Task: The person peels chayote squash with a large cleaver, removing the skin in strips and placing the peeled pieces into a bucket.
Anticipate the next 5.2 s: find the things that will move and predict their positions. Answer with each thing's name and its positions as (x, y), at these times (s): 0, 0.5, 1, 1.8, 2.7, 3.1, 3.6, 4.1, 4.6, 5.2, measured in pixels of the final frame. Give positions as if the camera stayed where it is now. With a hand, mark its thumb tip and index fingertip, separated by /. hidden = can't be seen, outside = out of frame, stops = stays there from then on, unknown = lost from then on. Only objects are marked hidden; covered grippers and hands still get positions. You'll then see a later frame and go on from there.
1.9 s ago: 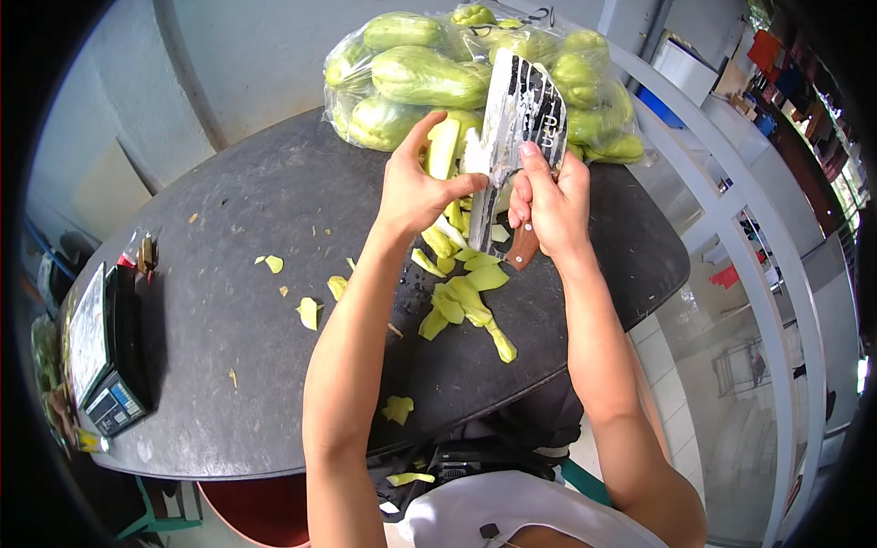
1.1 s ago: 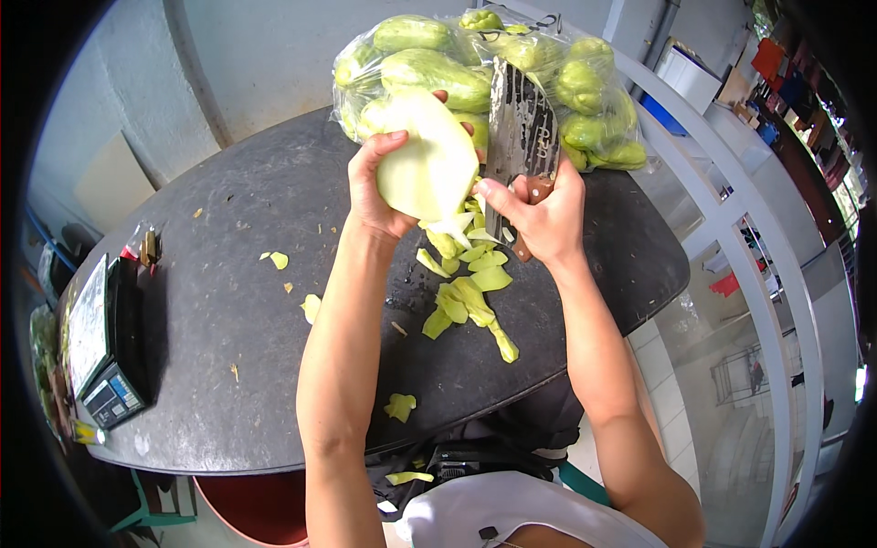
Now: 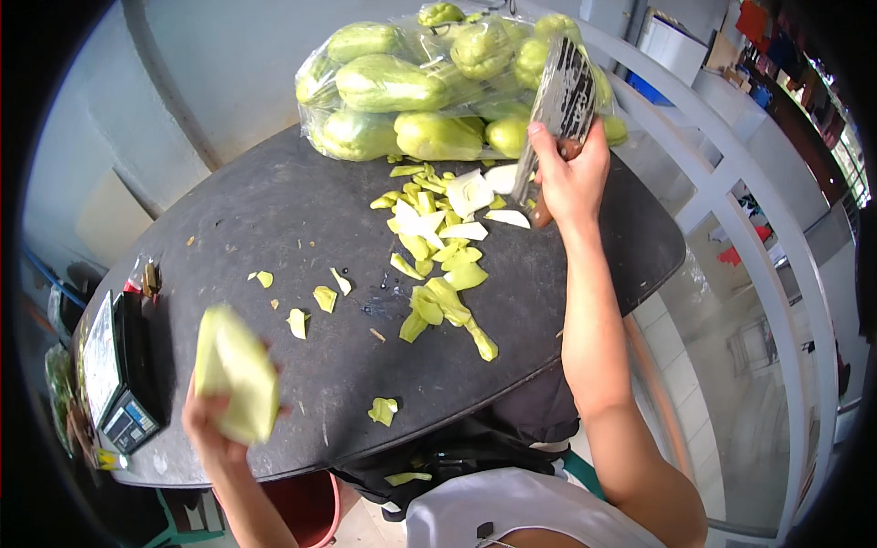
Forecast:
large cleaver with wooden handle: (559, 110) (563, 111) (603, 117) (646, 124) (640, 129) (637, 127) (630, 124) (484, 111) (388, 233) (437, 154)
peeled pale chayote half: (236, 373) (299, 516) hidden hidden hidden hidden hidden hidden hidden hidden
whole green chayote: hidden hidden hidden hidden (561, 112) (563, 116) (533, 144) (393, 202) (369, 207) (379, 215)
left hand: (218, 403)/(227, 329) (299, 522)/(282, 498) (306, 489)/(317, 492) (528, 141)/(522, 112) (573, 129)/(532, 107) (573, 141)/(532, 114) (544, 168)/(506, 155) (414, 201)/(405, 173) (391, 233)/(368, 196) (409, 239)/(377, 193)
right hand: (535, 124)/(556, 121) (545, 123)/(560, 116) (590, 118)/(601, 119) (625, 131)/(636, 135) (622, 137)/(632, 139) (620, 136)/(630, 137) (614, 137)/(625, 136) (506, 170)/(516, 152) (441, 238)/(421, 222) (480, 180)/(476, 175)

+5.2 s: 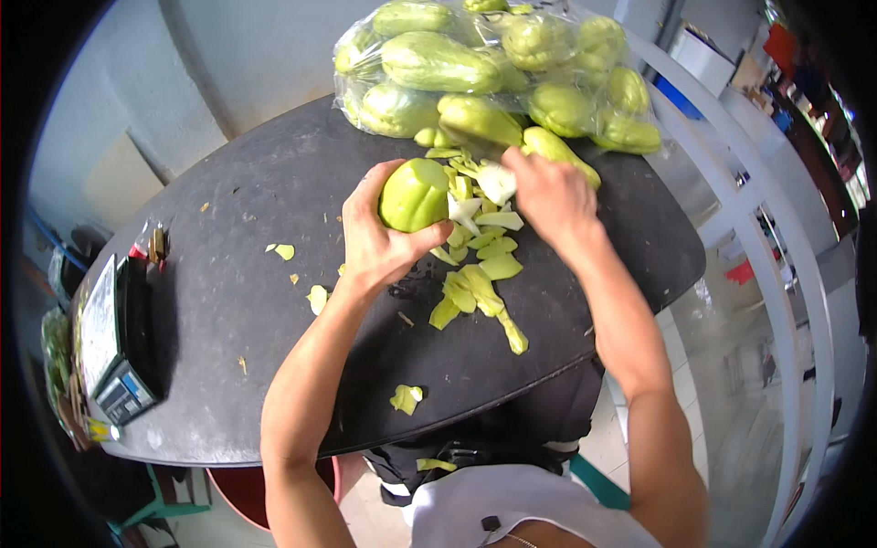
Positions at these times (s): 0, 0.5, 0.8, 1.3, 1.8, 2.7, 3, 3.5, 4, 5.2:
large cleaver with wooden handle: (477, 140) (492, 133) (438, 199) (411, 251) (427, 227) (410, 251) (409, 256) (448, 172) (477, 153) (397, 266)
whole green chayote: (415, 196) (399, 195) (386, 213) (390, 218) (389, 240) (382, 221) (384, 219) (400, 225) (407, 220) (372, 228)
left hand: (445, 224)/(413, 173) (351, 158)/(407, 166) (371, 203)/(409, 196) (368, 228)/(406, 212) (363, 229)/(419, 227) (411, 237)/(383, 199) (409, 238)/(379, 196) (440, 261)/(404, 197) (349, 192)/(394, 186) (330, 202)/(378, 201)
right hand: (518, 171)/(514, 165) (526, 169)/(526, 154) (484, 208)/(474, 194) (461, 247)/(445, 233) (472, 228)/(462, 215) (459, 250)/(447, 237) (457, 254)/(445, 241) (491, 200)/(486, 191) (496, 178)/(501, 171) (443, 256)/(431, 246)

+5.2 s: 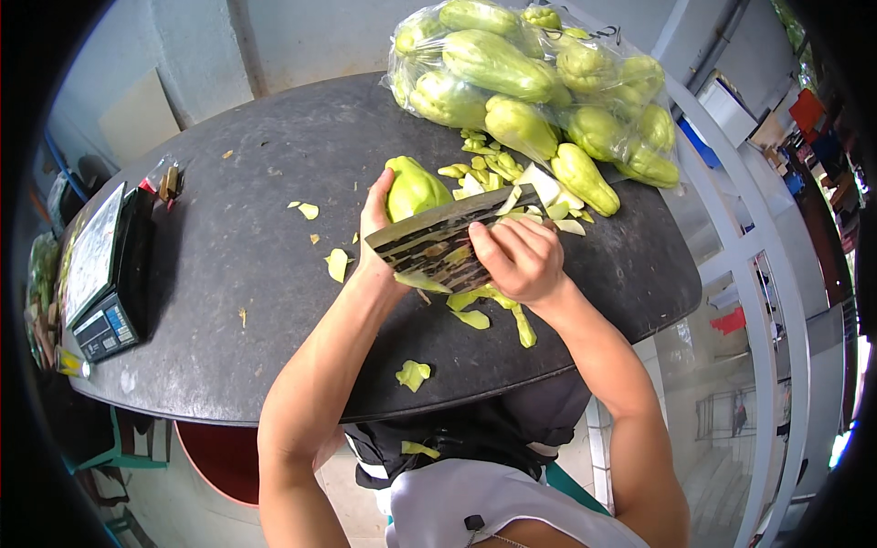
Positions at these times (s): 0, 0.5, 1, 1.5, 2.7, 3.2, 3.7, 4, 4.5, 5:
large cleaver with wooden handle: (438, 240) (474, 195) (452, 236) (467, 183) (446, 250) (474, 212) (485, 204) (465, 203) (471, 176) (484, 203)
whole green chayote: (417, 200) (420, 206) (424, 202) (442, 218) (412, 199) (417, 210) (431, 219) (435, 222) (430, 217) (433, 241)
left hand: (382, 166)/(427, 176) (389, 165)/(422, 167) (402, 171)/(435, 181) (414, 172)/(450, 181) (374, 173)/(423, 171) (378, 175)/(429, 168) (397, 185)/(454, 176) (405, 189)/(455, 181) (396, 181)/(453, 183) (403, 207)/(450, 216)
right hand: (482, 240)/(476, 226) (503, 224)/(502, 201) (486, 234)/(481, 221) (504, 218)/(502, 201) (486, 245)/(488, 230) (507, 226)/(509, 199) (503, 222)/(514, 200) (502, 223)/(499, 207) (514, 205)/(511, 196) (516, 223)/(512, 202)

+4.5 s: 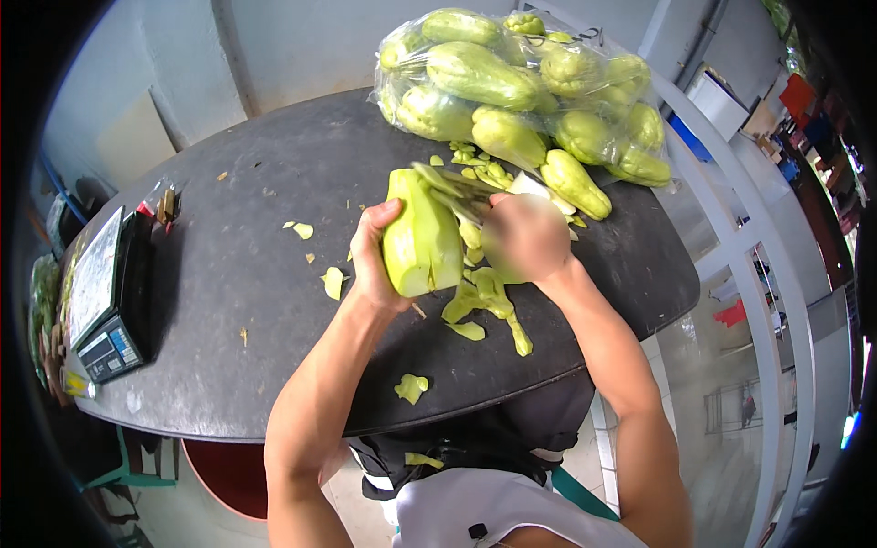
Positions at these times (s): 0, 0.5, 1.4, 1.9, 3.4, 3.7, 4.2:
large cleaver with wooden handle: (459, 192) (473, 217) (515, 219) (449, 314) (443, 331) (445, 329) (448, 318)
whole green chayote: (419, 234) (424, 258) (435, 244) (444, 263) hidden (436, 270) (431, 264)
left hand: (384, 201)/(440, 200) (393, 225)/(441, 231) (402, 213)/(440, 210) (425, 229)/(470, 245) unknown
right hand: (502, 218)/(498, 209) (506, 235)/(501, 215) (539, 233)/(544, 211) (481, 324)/(472, 307) (480, 333)/(464, 322) (480, 334)/(471, 320) (483, 331)/(483, 307)

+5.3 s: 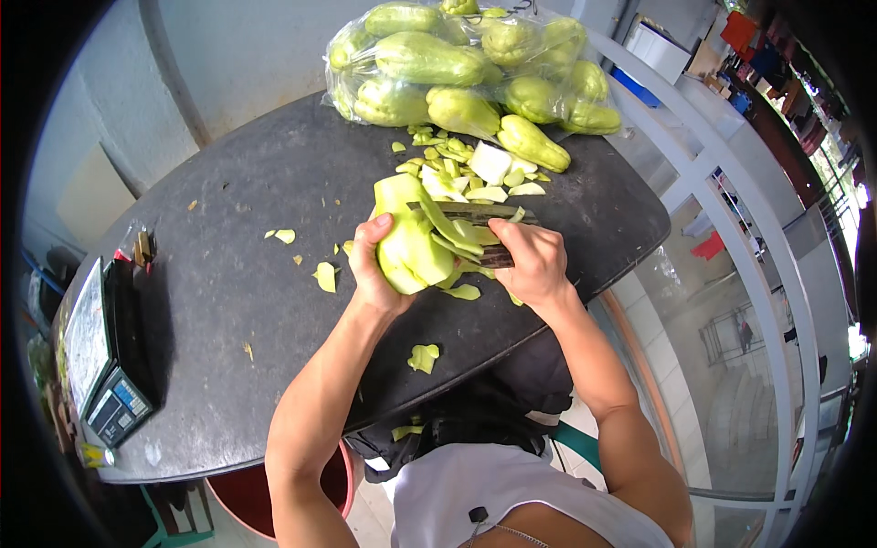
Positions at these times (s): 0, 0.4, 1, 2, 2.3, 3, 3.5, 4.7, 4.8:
large cleaver with wooden handle: (463, 230) (469, 201) (442, 222) (425, 253) (432, 242) (443, 219) (450, 197) (410, 251) (410, 252)
whole green chayote: (408, 236) (419, 243) (380, 221) (390, 218) (385, 217) (389, 222) (402, 230) (380, 205) (380, 205)
left hand: (383, 222)/(427, 197) (390, 229)/(436, 206) (335, 200)/(373, 190) (363, 204)/(403, 199) (360, 203)/(399, 189) (357, 203)/(399, 185) (377, 216)/(414, 183) (334, 188)/(399, 179) (336, 187)/(398, 179)
right hand: (488, 250)/(493, 225) (500, 225)/(501, 207) (473, 234)/(470, 216) (459, 262)/(452, 236) (475, 249)/(470, 234) (482, 242)/(482, 228) (483, 222)/(484, 206) (454, 243)/(450, 230) (455, 245)/(451, 233)

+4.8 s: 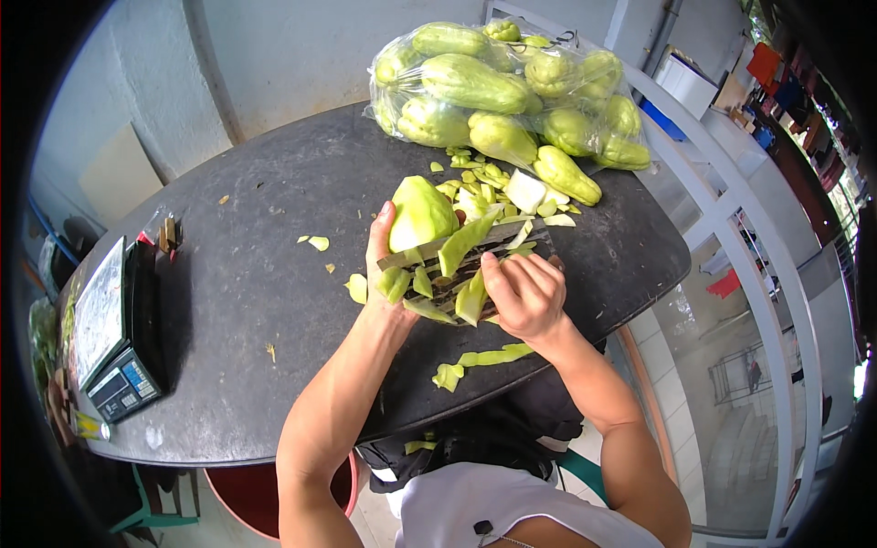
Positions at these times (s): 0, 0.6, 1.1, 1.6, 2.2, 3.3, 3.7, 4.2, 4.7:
large cleaver with wooden handle: (447, 271) (467, 250) (461, 262) (490, 224) (491, 219) (442, 272) (453, 257) (449, 259) (471, 224)
whole green chayote: (421, 222) (419, 227) (424, 224) (432, 237) (426, 236) (417, 228) (415, 224) (412, 220) (421, 229)
left hand: (380, 201)/(439, 199) (384, 201)/(424, 194) (399, 210)/(430, 198) (404, 214)/(450, 204) (389, 210)/(442, 201) (385, 209)/(429, 205) (377, 210)/(418, 198) (373, 208)/(417, 197) (386, 209)/(432, 195)
right hand: (491, 268)/(488, 256) (502, 255)/(502, 244) (499, 273)/(500, 255) (520, 246)/(521, 231) (512, 249)/(523, 229) (484, 268)/(481, 255) (485, 270)/(488, 251) (484, 273)/(486, 253) (508, 251)/(504, 237)

